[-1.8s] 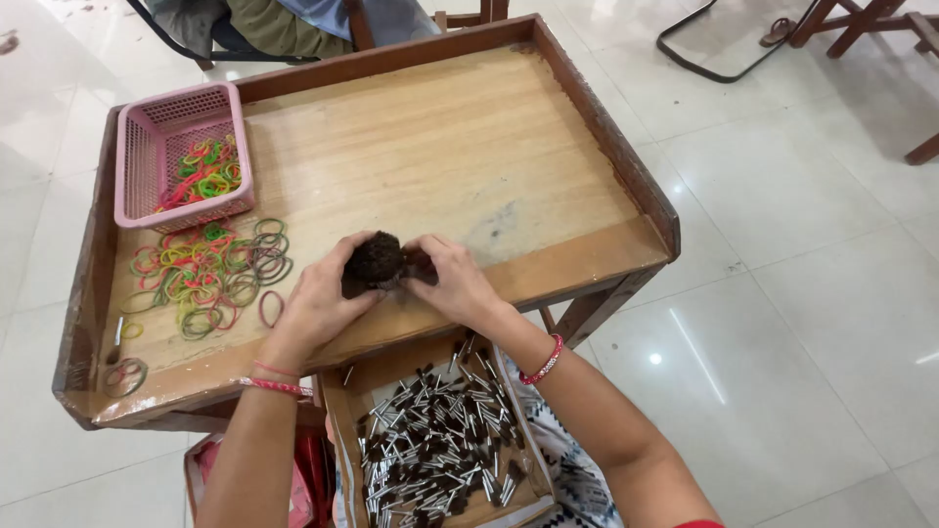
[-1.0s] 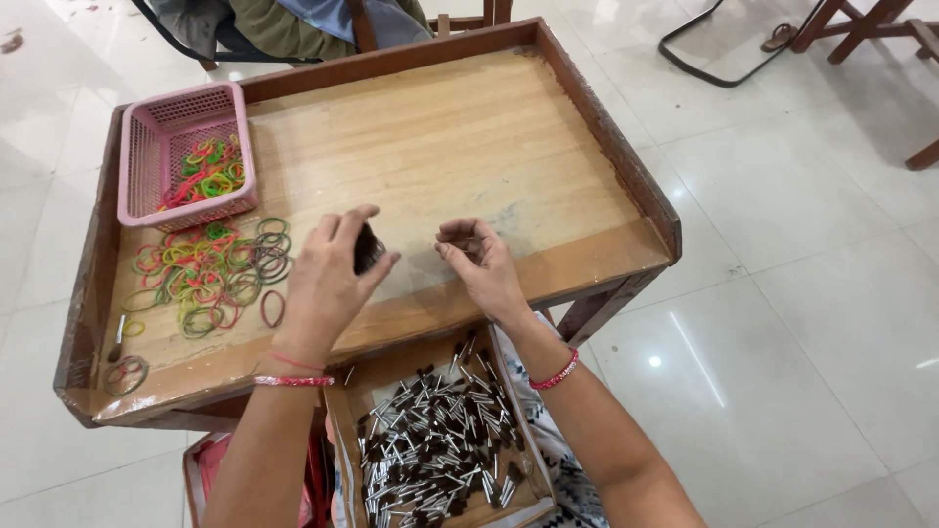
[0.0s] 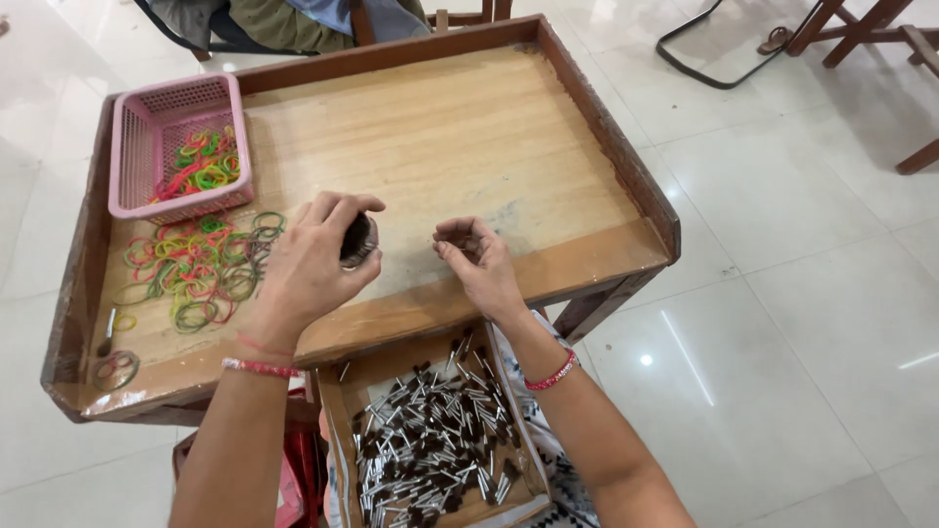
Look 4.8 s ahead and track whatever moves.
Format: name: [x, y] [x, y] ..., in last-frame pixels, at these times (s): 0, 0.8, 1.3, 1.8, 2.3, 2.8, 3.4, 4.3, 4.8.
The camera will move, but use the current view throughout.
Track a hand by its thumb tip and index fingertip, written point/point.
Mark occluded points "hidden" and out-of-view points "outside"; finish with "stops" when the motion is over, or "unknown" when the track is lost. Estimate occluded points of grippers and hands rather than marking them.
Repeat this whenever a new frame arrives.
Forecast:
rubber-banded bundle of brush heads: [358, 241] [376, 257] [359, 222] stops
loose bunch of silver brush heads: hidden hidden hidden hidden [456, 428] [451, 445] [457, 439] [472, 426] [473, 416]
left hand: [376, 256]/[377, 207] [393, 276]/[387, 235] [376, 292]/[346, 262] [343, 390]/[343, 382] [409, 407]/[404, 394] [388, 404]/[386, 385] [390, 385]/[394, 370] [441, 375]/[436, 358] [458, 454]/[458, 436]
right hand: [442, 244]/[442, 230] [445, 249]/[437, 223] [447, 297]/[442, 282] [459, 527]/[441, 515] [460, 428]/[443, 418] [454, 430]/[434, 439] [452, 438]/[438, 447] [474, 414]/[458, 428] [473, 411]/[459, 413]

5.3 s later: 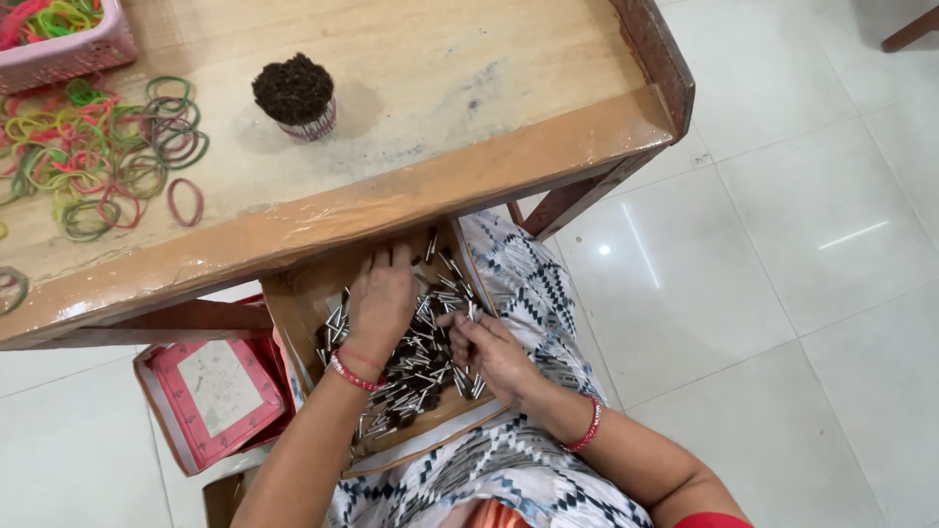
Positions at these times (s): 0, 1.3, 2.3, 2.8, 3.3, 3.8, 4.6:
loose bunch of silver brush heads: [464, 321] [475, 315] [469, 319] [444, 342] [447, 329] [447, 339] [439, 339]
left hand: [411, 278]/[403, 262] [433, 274]/[425, 255] [424, 346]/[418, 333] [447, 389]/[454, 315] [424, 365]/[418, 350] [373, 295]/[369, 286] [425, 374]/[426, 348]
right hand: [460, 317]/[442, 325] [466, 314]/[453, 314] [469, 305]/[453, 320] [439, 346]/[426, 346] [453, 307]/[430, 309] [439, 337]/[428, 348] [437, 332]/[421, 342]

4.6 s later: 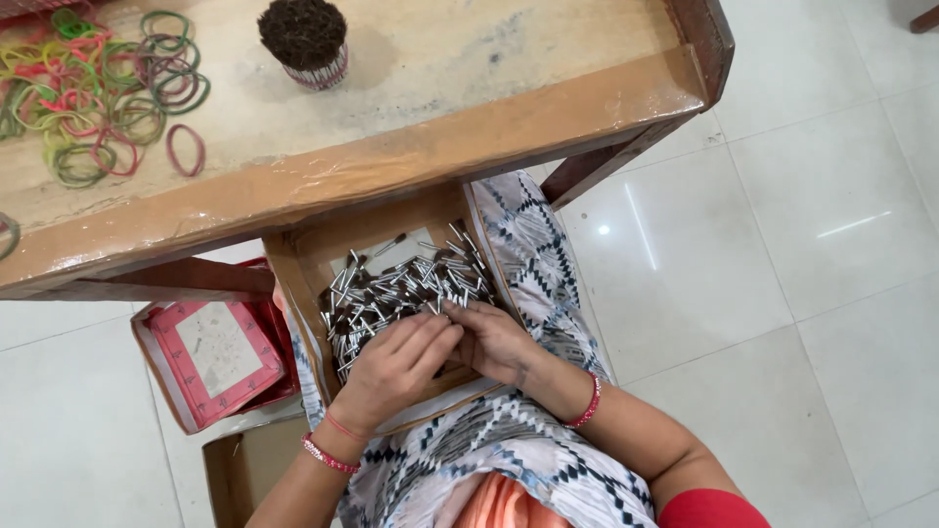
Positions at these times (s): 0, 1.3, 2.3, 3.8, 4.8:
loose bunch of silver brush heads: [455, 312] [495, 309] [489, 315] [486, 319] [476, 305]
left hand: [442, 347]/[445, 321] [492, 342]/[488, 323] [454, 240]/[474, 219] [416, 268]/[415, 253] [463, 324]/[458, 294]
right hand: [451, 305]/[434, 314] [492, 310]/[477, 308] [485, 313]/[469, 314] [478, 315]/[467, 330] [476, 299]/[461, 294]

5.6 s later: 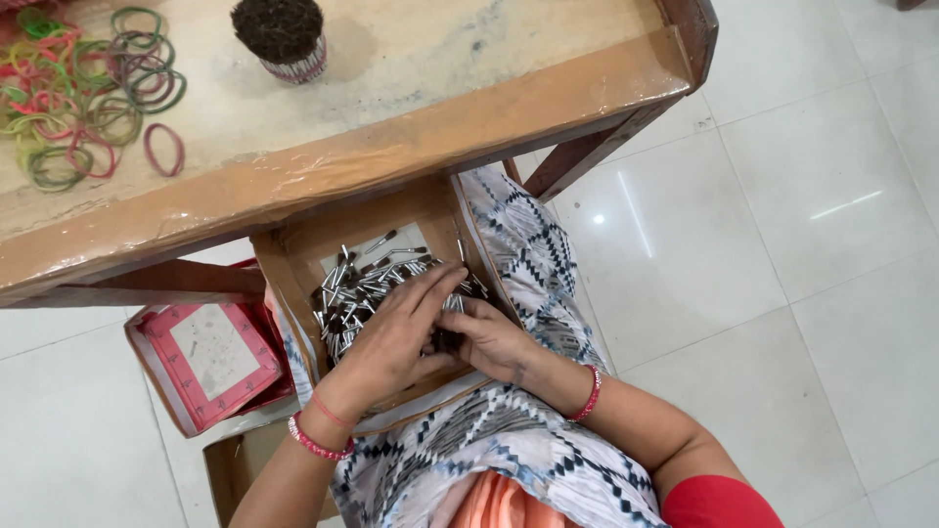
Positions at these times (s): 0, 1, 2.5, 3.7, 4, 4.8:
loose bunch of silver brush heads: [452, 314] [432, 321] [449, 319] [445, 324] [443, 317] [448, 342]
left hand: [453, 359]/[461, 272] [397, 333]/[397, 314] [391, 313]/[391, 290] [413, 346]/[417, 325] [438, 360]/[413, 307] [453, 380]/[448, 310]
right hand: [445, 314]/[428, 307] [422, 319]/[412, 325] [441, 317]/[428, 321] [445, 308]/[428, 326] [434, 323]/[422, 318] [437, 344]/[425, 339]

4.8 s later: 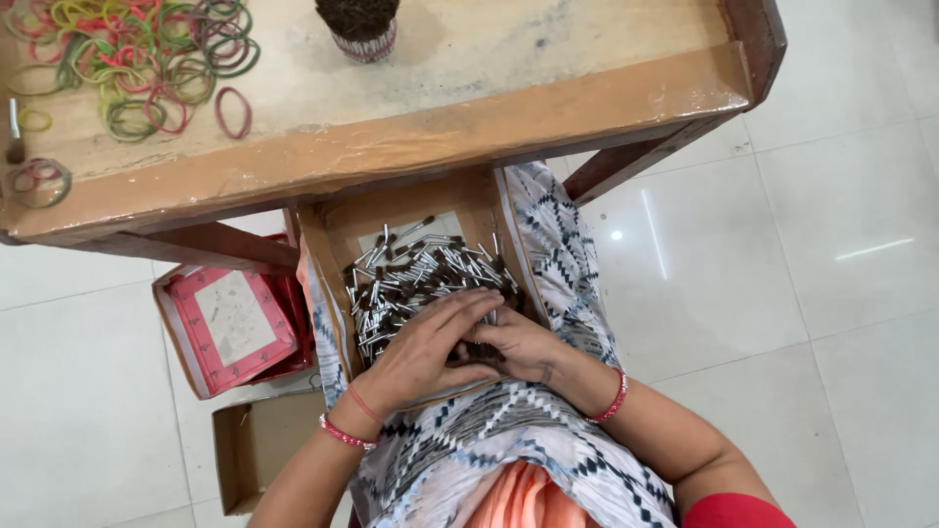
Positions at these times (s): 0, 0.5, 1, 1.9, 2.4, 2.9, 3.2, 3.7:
loose bunch of silver brush heads: [483, 330] [474, 312] [459, 308] [464, 310] [479, 313] [485, 305] [458, 314] [478, 309]
left hand: [489, 366]/[493, 296] [359, 295]/[365, 280] [442, 350]/[451, 328] [459, 353]/[452, 272] [469, 344]/[474, 288] [394, 300]/[409, 273] [435, 346]/[444, 325] [401, 299]/[390, 278]
right hand: [468, 332]/[456, 325] [457, 312]/[455, 325] [448, 304]/[430, 304] [452, 314]/[439, 301] [468, 315]/[455, 299] [469, 305]/[459, 307] [453, 316]/[439, 315] [465, 313]/[456, 307]

